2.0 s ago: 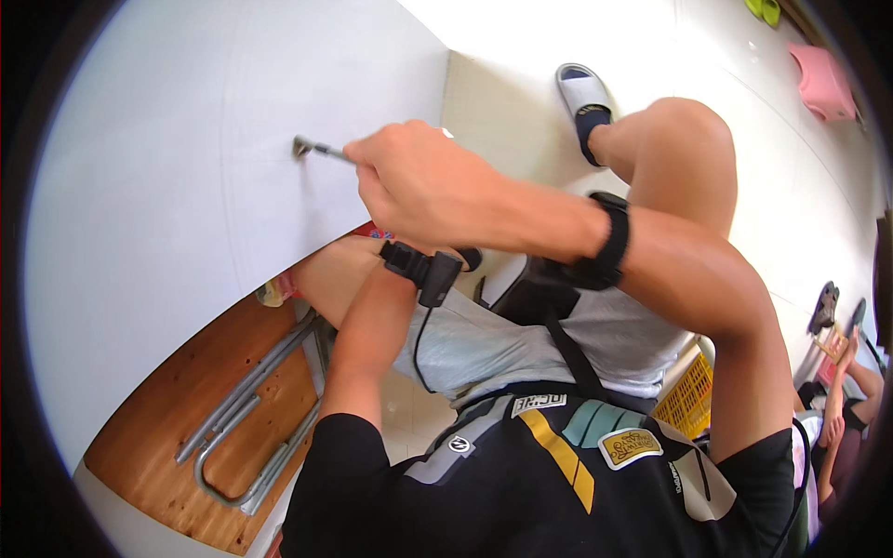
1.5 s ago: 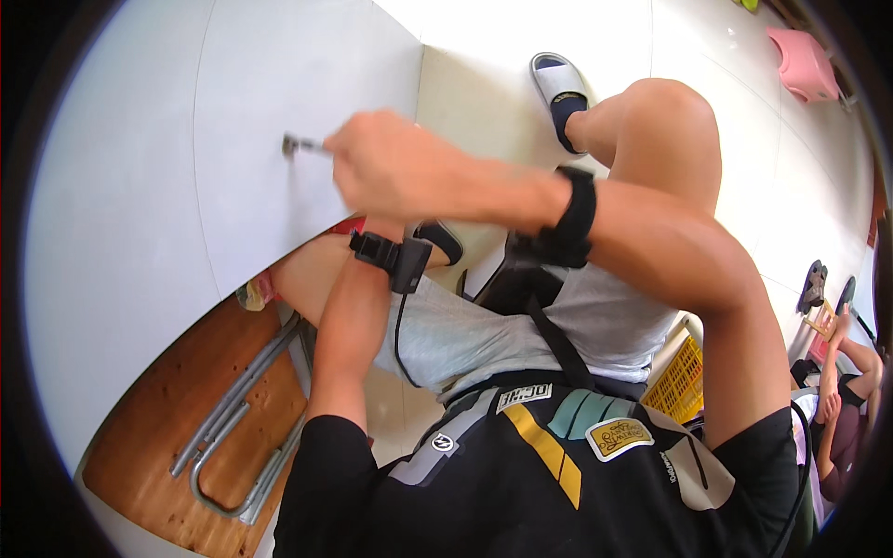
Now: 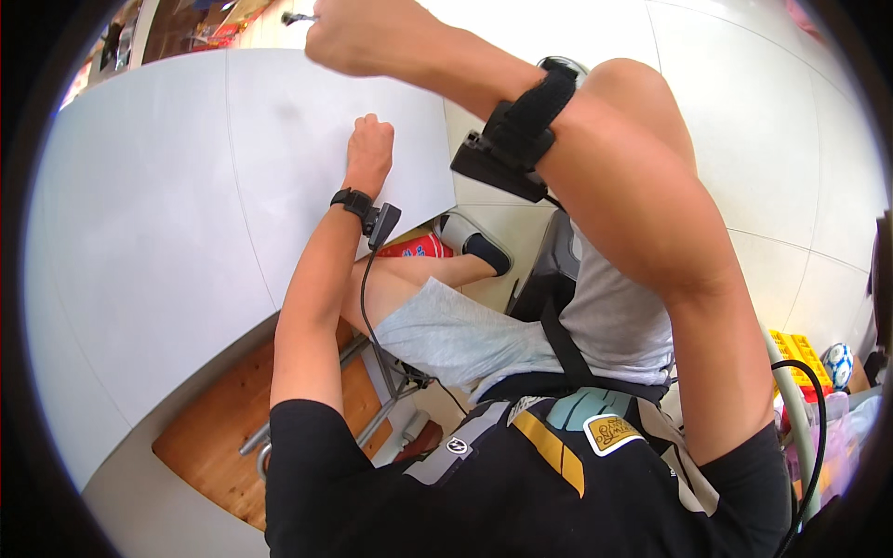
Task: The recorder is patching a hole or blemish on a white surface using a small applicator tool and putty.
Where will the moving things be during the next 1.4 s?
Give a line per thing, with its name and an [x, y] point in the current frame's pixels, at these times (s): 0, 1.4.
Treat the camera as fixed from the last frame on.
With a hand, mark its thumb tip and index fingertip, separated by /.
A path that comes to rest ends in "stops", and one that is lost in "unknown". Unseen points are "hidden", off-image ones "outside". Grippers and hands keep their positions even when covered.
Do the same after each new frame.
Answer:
left hand: [374, 121]/[368, 125] [454, 174]/[457, 175]
right hand: [314, 32]/[330, 37] [332, 152]/[340, 166]

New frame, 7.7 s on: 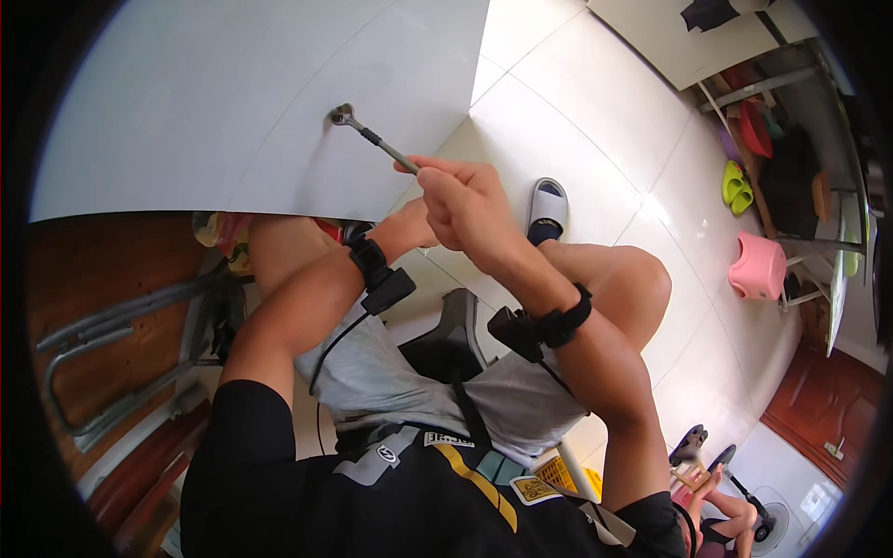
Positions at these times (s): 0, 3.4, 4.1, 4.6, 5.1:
slim gray-handled applicator tool: [385, 146] [371, 130] [389, 157] [393, 143] [398, 123]
right hand: [423, 171]/[399, 167] [409, 168]/[410, 168] [418, 181]/[422, 184] [424, 178]/[425, 180] [417, 165]/[412, 157]

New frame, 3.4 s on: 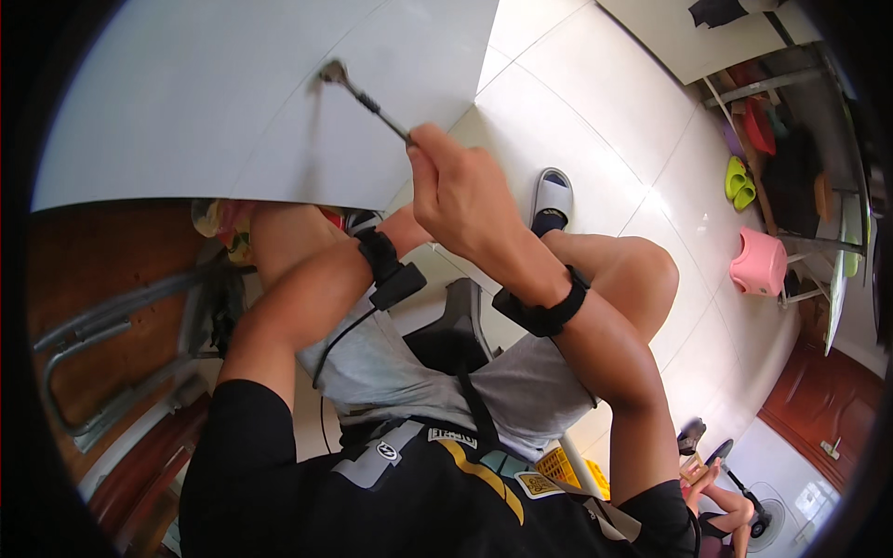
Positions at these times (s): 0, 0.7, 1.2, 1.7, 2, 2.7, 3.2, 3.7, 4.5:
slim gray-handled applicator tool: [382, 117] [399, 145] [405, 130] [411, 110] [425, 88] [483, 31] [464, 42] [413, 70] [398, 77]
crumpled white tissue: hidden hidden hidden hidden hidden [386, 141] [354, 59] outside outside
right hand: [422, 156]/[422, 156] [430, 170]/[433, 173] [436, 167]/[437, 169] [430, 153]/[424, 146] [438, 141]/[436, 135] [494, 74]/[483, 97] [485, 89]/[472, 105] [454, 115]/[450, 124] [441, 123]/[427, 110]

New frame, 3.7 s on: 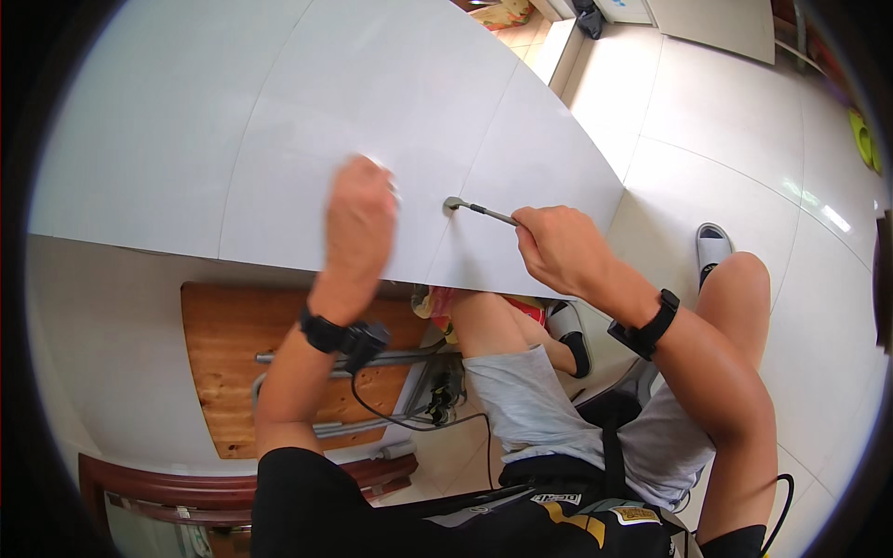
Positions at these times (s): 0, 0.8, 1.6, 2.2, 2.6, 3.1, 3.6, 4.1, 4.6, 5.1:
slim gray-handled applicator tool: [493, 213] [484, 222] [473, 243] [507, 161] [471, 208] [505, 142] [457, 208] [527, 193] [520, 235] [510, 242]
crumpled white tissue: [385, 177] [392, 201] [405, 222] [474, 215] [473, 300] [503, 300] [489, 301] [496, 296] stops
left hand: [379, 190]/[384, 187] [401, 219]/[397, 212] [410, 226]/[411, 217] [467, 212]/[473, 204] [482, 290]/[481, 279] [504, 299]/[504, 286] [496, 295]/[494, 284] [498, 293]/[497, 285] stops
right hand: [527, 232]/[534, 236] [518, 241]/[513, 233] [514, 242]/[523, 244] [514, 200]/[520, 206] [498, 234]/[506, 236] [517, 185]/[520, 188] [497, 219]/[499, 218] [529, 238]/[536, 244] [542, 248]/[546, 261] [533, 251]/[541, 266]

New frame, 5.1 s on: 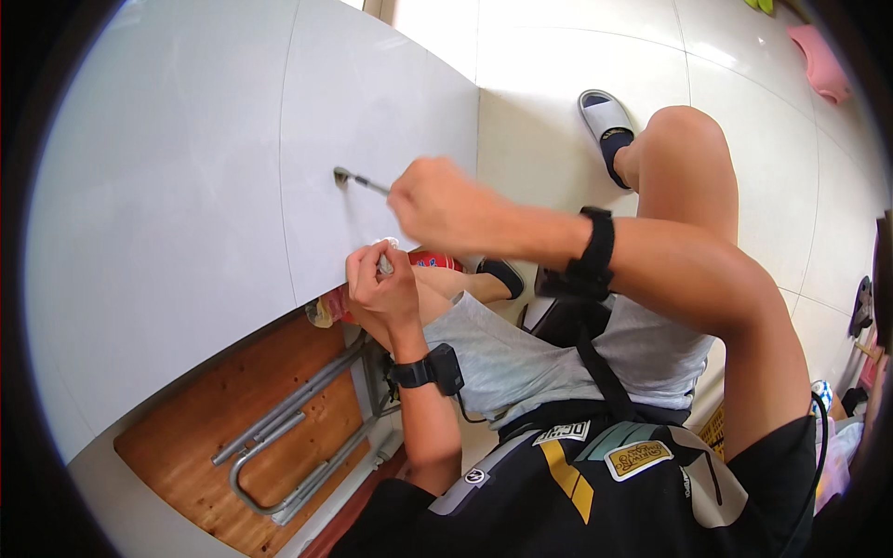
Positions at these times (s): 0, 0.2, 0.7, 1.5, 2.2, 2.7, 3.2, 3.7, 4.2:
slim gray-handled applicator tool: [374, 187] [363, 124] [364, 108] [347, 51] [350, 91] [347, 131] [357, 168] [394, 112] [419, 30]
crumpled white tissue: [386, 257] [384, 259] [385, 258] [384, 257] [380, 258] [375, 266] [383, 264] [332, 149] hidden
left hand: [387, 247]/[383, 242] [387, 250]/[385, 244] [388, 249]/[385, 243] [388, 247]/[386, 241] [385, 246]/[383, 239] [390, 239]/[388, 233] [389, 246]/[387, 241] [348, 138]/[343, 130] [413, 199]/[414, 199]
right hand: [406, 184]/[424, 197] [394, 136]/[412, 153] [392, 128]/[412, 149] [377, 80]/[392, 97] [382, 94]/[397, 101] [371, 130]/[385, 129] [395, 169]/[410, 181] [421, 131]/[427, 130] [437, 76]/[438, 84]

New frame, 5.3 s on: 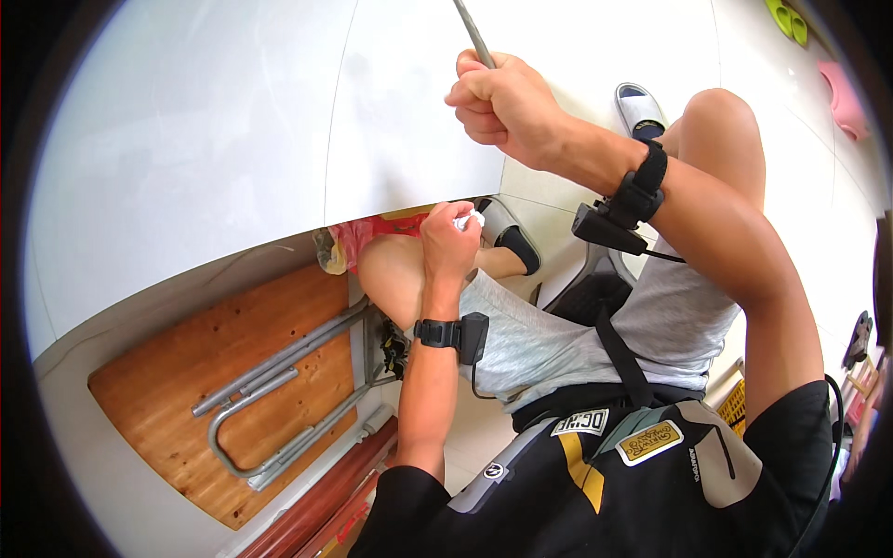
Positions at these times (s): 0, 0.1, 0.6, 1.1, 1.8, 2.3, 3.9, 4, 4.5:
slim gray-handled applicator tool: [472, 31] [473, 31] [482, 18] [427, 44] [425, 31] [432, 26] [380, 127] [366, 111] [363, 83]
crumpled white tissue: [469, 220] [469, 219] [471, 219] [443, 152] [430, 147] [435, 149] [210, 220] [185, 192] [220, 158]
left hand: [469, 216]/[468, 206] [470, 215]/[469, 204] [473, 215]/[472, 204] [447, 138]/[442, 112] [446, 132]/[438, 112] [451, 133]/[445, 117] [211, 213]/[193, 196] [186, 184]/[176, 168] [245, 186]/[251, 160]
right hand: [447, 95]/[489, 81] [442, 89]/[489, 77] [454, 85]/[493, 78] [445, 50]/[471, 94] [444, 49]/[468, 97] [450, 45]/[475, 96] [407, 138]/[436, 171] [397, 130]/[429, 163] [393, 109]/[427, 142]

